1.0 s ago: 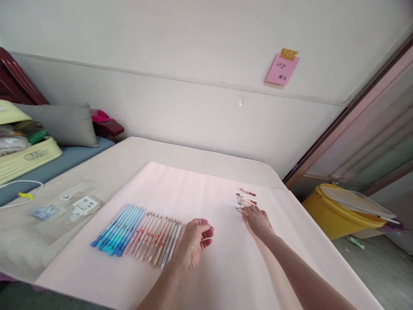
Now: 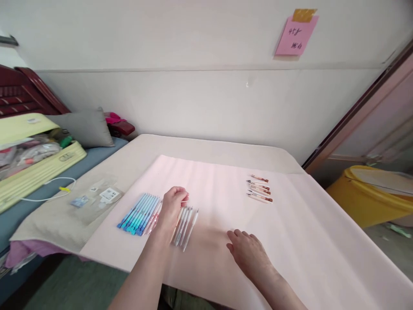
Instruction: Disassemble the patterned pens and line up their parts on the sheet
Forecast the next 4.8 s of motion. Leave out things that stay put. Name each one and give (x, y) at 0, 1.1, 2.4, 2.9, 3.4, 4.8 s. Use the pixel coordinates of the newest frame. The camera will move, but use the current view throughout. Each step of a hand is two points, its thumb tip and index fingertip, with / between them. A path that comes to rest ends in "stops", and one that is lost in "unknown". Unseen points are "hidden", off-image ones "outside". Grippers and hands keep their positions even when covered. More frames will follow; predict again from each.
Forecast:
white patterned pen: (191, 230) (231, 223) (230, 221) (231, 224) (231, 225) (260, 224)
left hand: (189, 192)/(187, 192) (224, 210)/(225, 206) (221, 208)/(218, 200) (220, 206)/(219, 201) (221, 207)/(220, 205) (204, 199)/(202, 201)
right hand: (233, 242)/(230, 241) (231, 226)/(229, 237) (232, 230)/(242, 243) (233, 231)/(243, 243) (234, 232)/(244, 244) (251, 231)/(249, 228)

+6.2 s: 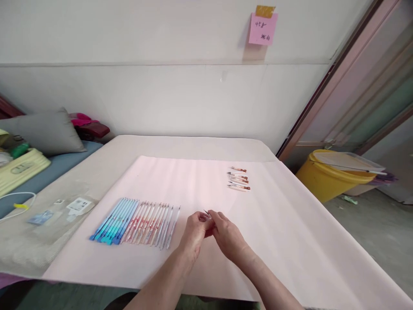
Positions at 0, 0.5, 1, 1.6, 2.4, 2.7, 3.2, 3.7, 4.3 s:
white patterned pen: (210, 219) (237, 191) (238, 196) (237, 193) (242, 192) stops
white patterned pen: (174, 227) (174, 227) (174, 227) (174, 227) (174, 227) (173, 229) (200, 222) (204, 216) (207, 215)
thin pen refill: (208, 214) (233, 191) (234, 198) (235, 194) (241, 193) stops
left hand: (217, 217)/(211, 219) (199, 206)/(199, 206) (190, 197)/(189, 198) (184, 196)/(184, 196) (170, 194)/(170, 194) (176, 211)/(178, 210) (199, 213)/(200, 201) (205, 206)/(202, 208) (207, 207)/(206, 200)
right hand: (218, 227)/(208, 215) (238, 200)/(230, 192) (240, 198)/(236, 193) (245, 194)/(241, 195) (215, 228)/(215, 229) (218, 230)/(219, 233) (204, 226)/(201, 227) (206, 220)/(209, 232) (209, 221)/(211, 231)

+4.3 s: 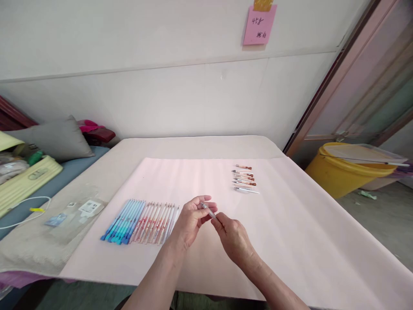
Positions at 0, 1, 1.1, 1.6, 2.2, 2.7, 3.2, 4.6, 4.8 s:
white patterned pen: (212, 214) (211, 216) (212, 216) (212, 215) (228, 218) (239, 212) (221, 223) (234, 208) (241, 194)
thin pen refill: hidden hidden hidden hidden (205, 211) (227, 215) (217, 220) (231, 210) (236, 197)
left hand: (211, 206)/(210, 199) (210, 204)/(207, 199) (210, 205)/(208, 199) (211, 210)/(211, 204) (198, 198)/(195, 204) (198, 199)/(196, 203) (217, 214)/(214, 217) (220, 216)/(216, 212) (213, 211)/(211, 208)
right hand: (215, 220)/(217, 230) (217, 222)/(219, 229) (217, 222)/(218, 229) (218, 221)/(219, 228) (222, 215)/(224, 223) (234, 219)/(230, 215) (225, 223)/(223, 224) (236, 213)/(228, 207) (242, 200)/(234, 194)

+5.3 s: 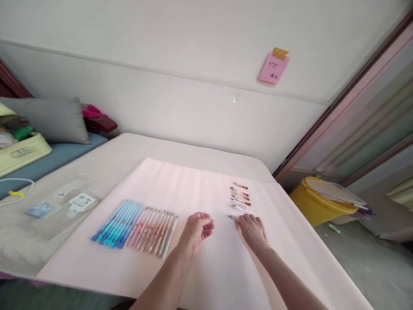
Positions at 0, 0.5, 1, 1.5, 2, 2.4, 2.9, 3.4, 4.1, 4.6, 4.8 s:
white patterned pen: (170, 237) (170, 237) (170, 237) (170, 237) (170, 237) (172, 238) (194, 231) (213, 226) (213, 225) (213, 225) (212, 228)
thin pen refill: (237, 219) (239, 217) (244, 227) (240, 225) (245, 215) stops
left hand: (212, 219)/(210, 217) (207, 215)/(206, 213) (177, 201)/(175, 198) (183, 205)/(181, 203) (176, 201)/(173, 199) (178, 221)/(179, 220) (194, 225)/(195, 215) (212, 215)/(211, 214) (210, 217)/(207, 211) (209, 215)/(205, 207) (208, 214)/(203, 206)
right hand: (241, 221)/(241, 222) (245, 220)/(245, 217) (227, 242)/(224, 243) (250, 227)/(244, 227) (257, 219)/(255, 218) (234, 237)/(234, 238) (221, 234)/(214, 235) (220, 229)/(217, 242) (218, 231)/(221, 244) (219, 232)/(224, 244) (218, 233)/(225, 245)

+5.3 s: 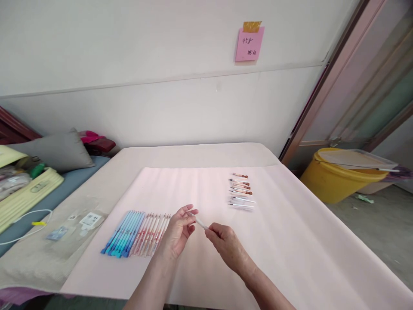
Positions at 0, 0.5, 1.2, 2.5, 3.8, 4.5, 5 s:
white patterned pen: (203, 225) (203, 224) (217, 230) (213, 228) (244, 215) (240, 214) (239, 211)
thin pen refill: hidden hidden (203, 223) (209, 229) (237, 220) (237, 215) (239, 212)
left hand: (196, 214)/(192, 206) (196, 215)/(192, 205) (187, 211)/(184, 208) (216, 231)/(214, 230) (198, 218)/(198, 216) (172, 207)/(171, 206) (169, 206)/(169, 205)
right hand: (208, 230)/(216, 241) (208, 230)/(216, 241) (215, 230)/(210, 233) (217, 226)/(210, 228) (251, 217)/(243, 210) (245, 221)/(239, 220) (249, 214)/(246, 215)

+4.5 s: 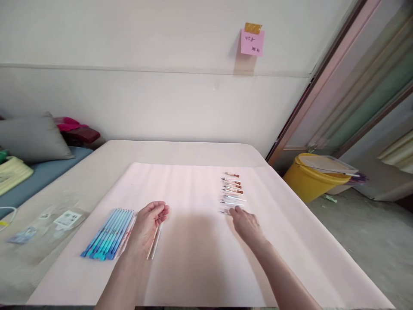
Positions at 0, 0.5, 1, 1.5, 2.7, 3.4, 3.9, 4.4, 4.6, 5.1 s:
white patterned pen: (157, 242) (157, 242) (155, 241) (172, 234) (197, 225) stops
left hand: (166, 205)/(165, 204) (163, 204)/(162, 203) (164, 220)/(166, 221) (172, 227)/(175, 214) (193, 212)/(191, 223) (196, 215)/(193, 206) (193, 215)/(189, 203) (192, 213)/(188, 203) stops
right hand: (236, 219)/(231, 217) (241, 213)/(237, 213) (219, 230)/(219, 233) (215, 232)/(214, 236) (202, 228)/(204, 237) (203, 228)/(211, 239) (204, 227)/(212, 237) (203, 229)/(211, 239) stops

